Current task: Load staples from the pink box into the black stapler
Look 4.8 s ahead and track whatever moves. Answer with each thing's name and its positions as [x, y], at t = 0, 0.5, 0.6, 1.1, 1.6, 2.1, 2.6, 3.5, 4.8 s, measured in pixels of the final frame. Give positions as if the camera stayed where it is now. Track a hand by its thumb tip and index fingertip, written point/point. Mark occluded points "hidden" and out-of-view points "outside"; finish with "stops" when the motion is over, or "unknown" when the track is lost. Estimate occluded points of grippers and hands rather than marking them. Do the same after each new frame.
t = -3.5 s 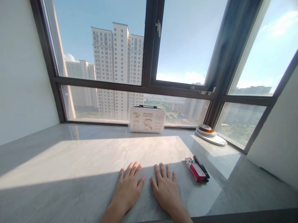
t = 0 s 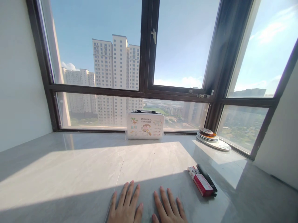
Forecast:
black stapler: [207, 179] [207, 179] [207, 179] [185, 181] [163, 186] [165, 191] [165, 191] [169, 187] [158, 194]
pink staple box: hidden hidden hidden hidden hidden [138, 192] [138, 192] [155, 193] [162, 218]
pink staple box: [203, 184] [203, 184] [203, 184] [179, 186] [147, 184] [124, 177] [119, 177] stops
small white patterned box: [192, 171] [192, 171] [192, 171] [174, 172] [150, 173] stops
left hand: [140, 204]/[141, 187] [141, 202]/[140, 186] [141, 202]/[141, 186] [141, 201]/[141, 185] [150, 185]/[141, 173] [124, 180]/[124, 176] [115, 197]/[113, 191] [155, 203]/[158, 186] outside/[160, 215]

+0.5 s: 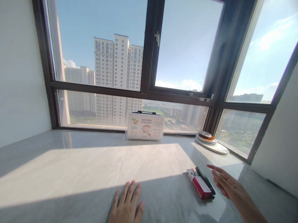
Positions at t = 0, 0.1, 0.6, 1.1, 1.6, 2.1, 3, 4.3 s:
black stapler: [206, 181] [206, 181] [185, 183] [163, 187] [165, 192] [165, 192] [169, 188] [158, 195]
pink staple box: hidden hidden hidden hidden [138, 193] [138, 193] [155, 194] [162, 219]
pink staple box: [203, 186] [203, 186] [179, 187] [147, 185] [124, 177] [119, 177] stops
small white patterned box: [191, 173] [191, 173] [175, 174] [151, 174] stops
left hand: [141, 203]/[141, 186] [141, 203]/[141, 186] [142, 202]/[141, 186] [151, 186]/[142, 173] [125, 180]/[124, 176] [116, 197]/[114, 191] [155, 204]/[158, 187] outside/[160, 216]

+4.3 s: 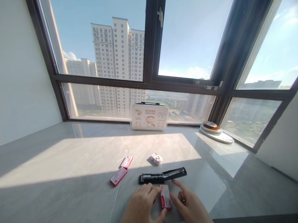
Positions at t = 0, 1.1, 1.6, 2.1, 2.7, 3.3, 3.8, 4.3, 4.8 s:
pink staple box: [165, 196] [159, 199] [148, 197] [148, 197] [148, 197] [145, 197] [152, 194] [153, 195] [158, 193]
left hand: [162, 213]/[163, 194] [147, 208]/[148, 198] [146, 211]/[143, 184] [145, 208]/[143, 184] [143, 208]/[144, 187] [144, 207]/[143, 197] [144, 191]/[142, 201] [146, 189]/[145, 200] [149, 190]/[149, 184]
right hand: [172, 195]/[171, 185] [165, 192]/[171, 201] [150, 179]/[151, 180] [147, 175]/[147, 180] [148, 176]/[149, 182] [146, 194]/[145, 196] [161, 187]/[167, 203] [160, 189]/[165, 202] [175, 172]/[174, 169]

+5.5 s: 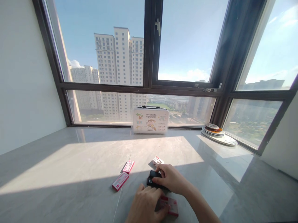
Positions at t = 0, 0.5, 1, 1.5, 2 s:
black stapler: [157, 180] [159, 179] [159, 180] [173, 175] [171, 171]
pink staple box: [169, 206] [134, 188] [129, 185] hidden hidden
pink staple box: [129, 167] [129, 167] [130, 166] [137, 168] [144, 160]
left hand: [165, 209]/[163, 200] [133, 186]/[130, 188] [131, 182]/[133, 163] [145, 181]/[144, 168] [152, 170]/[150, 156]
right hand: [155, 181]/[158, 176] [157, 179]/[161, 175] [157, 178]/[161, 175] [171, 168]/[174, 169] [168, 163]/[172, 165]

